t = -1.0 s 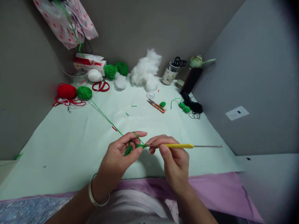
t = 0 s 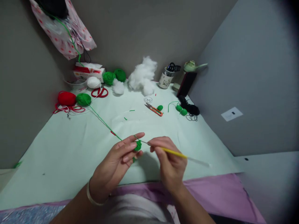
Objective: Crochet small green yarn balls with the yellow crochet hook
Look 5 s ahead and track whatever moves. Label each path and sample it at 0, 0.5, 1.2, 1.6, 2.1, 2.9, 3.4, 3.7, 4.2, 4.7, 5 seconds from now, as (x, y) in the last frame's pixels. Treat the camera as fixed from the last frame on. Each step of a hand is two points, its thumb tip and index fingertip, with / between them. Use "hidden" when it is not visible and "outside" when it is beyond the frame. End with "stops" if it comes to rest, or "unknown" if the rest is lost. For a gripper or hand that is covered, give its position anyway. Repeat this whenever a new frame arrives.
yellow crochet hook: (174, 152) (169, 137) (153, 182) (167, 150) (164, 148) (171, 175) (156, 181) (173, 151) (170, 154) (166, 139) (172, 144)
small green crochet piece: (138, 146) (143, 149) (140, 150) (139, 151) (141, 149) (136, 150) (137, 151) (138, 150) (135, 147) (139, 149) (137, 149)
left hand: (140, 142)/(144, 135) (141, 147)/(144, 138) (141, 149)/(139, 134) (142, 148)/(142, 137) (143, 147)/(144, 137) (137, 149)/(139, 139) (140, 151)/(139, 138) (138, 147)/(141, 137) (138, 144)/(142, 136) (140, 149)/(144, 140) (138, 149)/(142, 141)
right hand: (154, 147)/(147, 145) (159, 137)/(152, 142) (146, 158)/(137, 154) (149, 148)/(142, 147) (153, 144)/(148, 146) (151, 159)/(142, 157) (144, 158)/(135, 154) (157, 149)/(148, 149) (152, 149)/(145, 146) (158, 138)/(151, 143) (156, 144)/(148, 147)

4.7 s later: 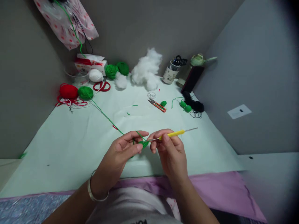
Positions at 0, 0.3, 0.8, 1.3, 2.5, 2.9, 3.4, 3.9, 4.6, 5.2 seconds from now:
yellow crochet hook: (173, 134) (178, 140) (183, 148) (183, 143) (171, 134) (167, 138) (174, 141) (176, 142) (169, 141) (176, 142)
left hand: (145, 144)/(149, 135) (142, 144)/(146, 137) (142, 145)/(145, 135) (144, 139)/(146, 128) (141, 138)/(143, 131) (143, 142)/(144, 128) (141, 143)/(142, 132) (145, 141)/(147, 131) (143, 143)/(147, 135) (141, 148)/(145, 134)
right hand: (164, 133)/(156, 139) (161, 140)/(154, 142) (160, 144)/(152, 145) (162, 141)/(154, 141) (155, 134)/(148, 135) (153, 137)/(146, 138) (158, 140)/(149, 142) (160, 141)/(153, 142) (158, 139)/(151, 141) (159, 142)/(151, 144)

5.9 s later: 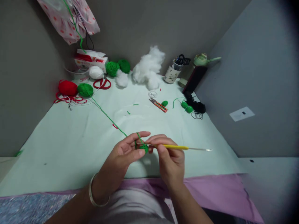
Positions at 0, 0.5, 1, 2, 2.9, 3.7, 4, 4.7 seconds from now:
yellow crochet hook: (175, 147) (179, 145) (174, 139) (160, 175) (181, 151) (157, 176) (175, 146) (176, 144)
small green crochet piece: (144, 149) (140, 144) (143, 150) (140, 145) (140, 149) (142, 146) (141, 151) (140, 150)
left hand: (146, 146)/(147, 133) (141, 141)/(144, 132) (143, 147)/(145, 137) (144, 143)/(146, 132) (143, 149)/(145, 137) (145, 144)/(145, 131) (142, 144)/(145, 132) (143, 147)/(147, 131)
right hand: (160, 144)/(153, 145) (161, 143)/(154, 143) (163, 139)/(155, 144) (150, 153)/(142, 147) (160, 148)/(151, 148) (146, 154)/(141, 147) (160, 144)/(153, 145) (162, 142)/(154, 144)

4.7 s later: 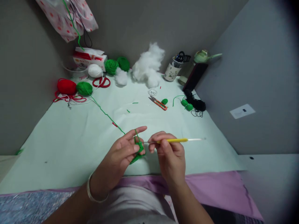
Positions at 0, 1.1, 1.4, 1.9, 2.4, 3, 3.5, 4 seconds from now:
yellow crochet hook: (175, 141) (175, 174) (183, 149) (177, 161) (176, 136) (190, 164) (162, 195) (170, 187)
small green crochet piece: (140, 147) (139, 145) (139, 143) (140, 144) (145, 146) (138, 146) (134, 149) (130, 148)
left hand: (143, 144)/(147, 128) (144, 146)/(141, 129) (143, 142)/(144, 128) (143, 140)/(146, 130) (147, 145)/(147, 131) (141, 146)/(143, 134) (139, 148)/(133, 130) (133, 147)/(131, 133)
right hand: (161, 139)/(154, 141) (150, 154)/(142, 151) (161, 146)/(153, 144) (155, 149)/(148, 145) (166, 134)/(158, 138) (161, 155)/(150, 153) (144, 165)/(135, 158) (146, 163)/(135, 159)

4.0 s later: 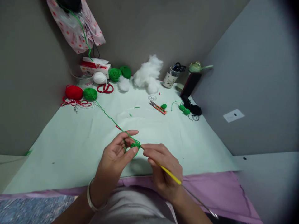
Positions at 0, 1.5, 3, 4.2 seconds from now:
yellow crochet hook: (172, 176) (178, 153) (193, 153) (187, 141)
small green crochet piece: (135, 146) (149, 148) (150, 144) (154, 148)
left hand: (138, 145)/(136, 133) (153, 145)/(146, 123) (155, 143)/(154, 132) (155, 146)/(155, 134)
right hand: (150, 159)/(141, 154) (156, 148)/(154, 144) (169, 147)/(163, 145) (174, 140)/(167, 144)

